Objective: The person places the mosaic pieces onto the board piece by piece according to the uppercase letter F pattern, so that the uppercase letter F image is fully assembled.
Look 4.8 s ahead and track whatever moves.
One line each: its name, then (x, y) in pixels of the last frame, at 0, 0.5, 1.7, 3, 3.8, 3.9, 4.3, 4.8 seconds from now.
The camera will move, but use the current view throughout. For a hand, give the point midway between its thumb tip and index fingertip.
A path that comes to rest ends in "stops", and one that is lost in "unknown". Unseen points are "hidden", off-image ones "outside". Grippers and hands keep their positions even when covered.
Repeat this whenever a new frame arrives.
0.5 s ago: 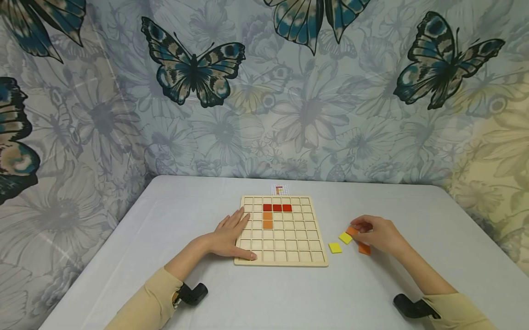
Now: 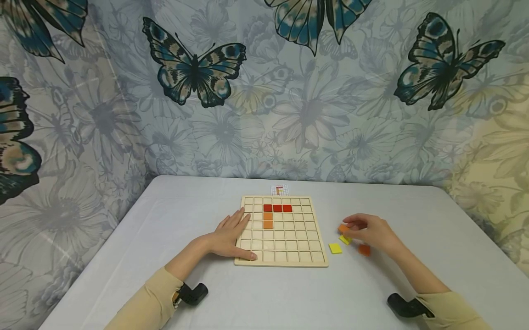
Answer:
orange square tile: (344, 228) (321, 229) (286, 235) (269, 234) stops
right hand: (351, 229) (328, 228) (293, 235) (276, 234) (286, 235) (292, 234) (314, 236) (332, 241)

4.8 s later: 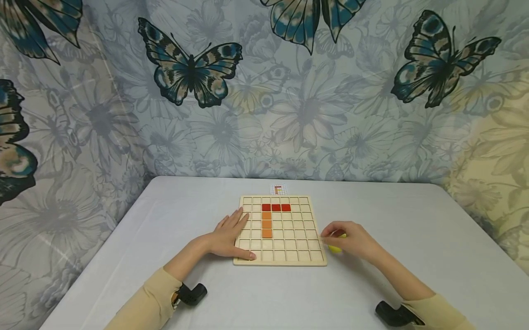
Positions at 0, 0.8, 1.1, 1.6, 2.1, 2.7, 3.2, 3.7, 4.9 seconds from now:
orange square tile: (363, 247) (363, 247) (356, 245) (354, 244) (353, 243) (341, 239) (319, 238) (297, 239) (269, 243)
right hand: (330, 240) (363, 248) (360, 247) (361, 245) (361, 245) (347, 240) (326, 239) (305, 240) (275, 244)

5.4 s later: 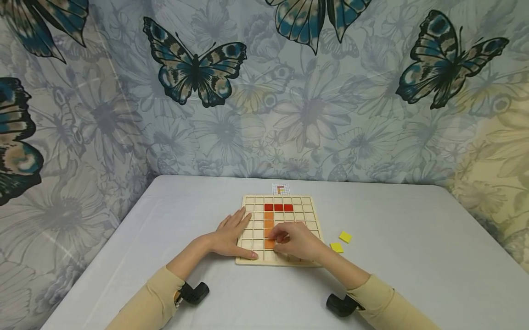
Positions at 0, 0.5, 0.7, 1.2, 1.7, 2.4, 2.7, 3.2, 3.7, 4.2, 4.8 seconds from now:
yellow square tile: (336, 247) (336, 247) (336, 247) (336, 247) (336, 247) (337, 244) (336, 243) (325, 237) (309, 232) (294, 229) (281, 226)
right hand: (278, 245) (287, 242) (299, 239) (330, 241) (341, 249) (345, 246) (344, 245) (333, 238) (317, 233) (302, 230) (290, 228)

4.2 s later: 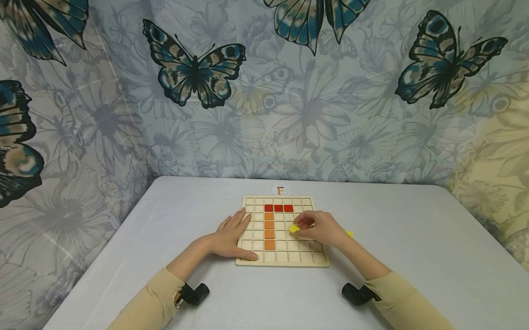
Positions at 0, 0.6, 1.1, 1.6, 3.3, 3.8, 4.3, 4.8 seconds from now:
yellow square tile: (294, 229) (281, 226) stops
yellow square tile: (350, 234) (350, 234) (350, 234) (350, 234) (337, 231) (332, 229) (315, 225) (300, 225)
right hand: (302, 231) (290, 228) (289, 226) (291, 224) (344, 233) (340, 230) (323, 226) (308, 226)

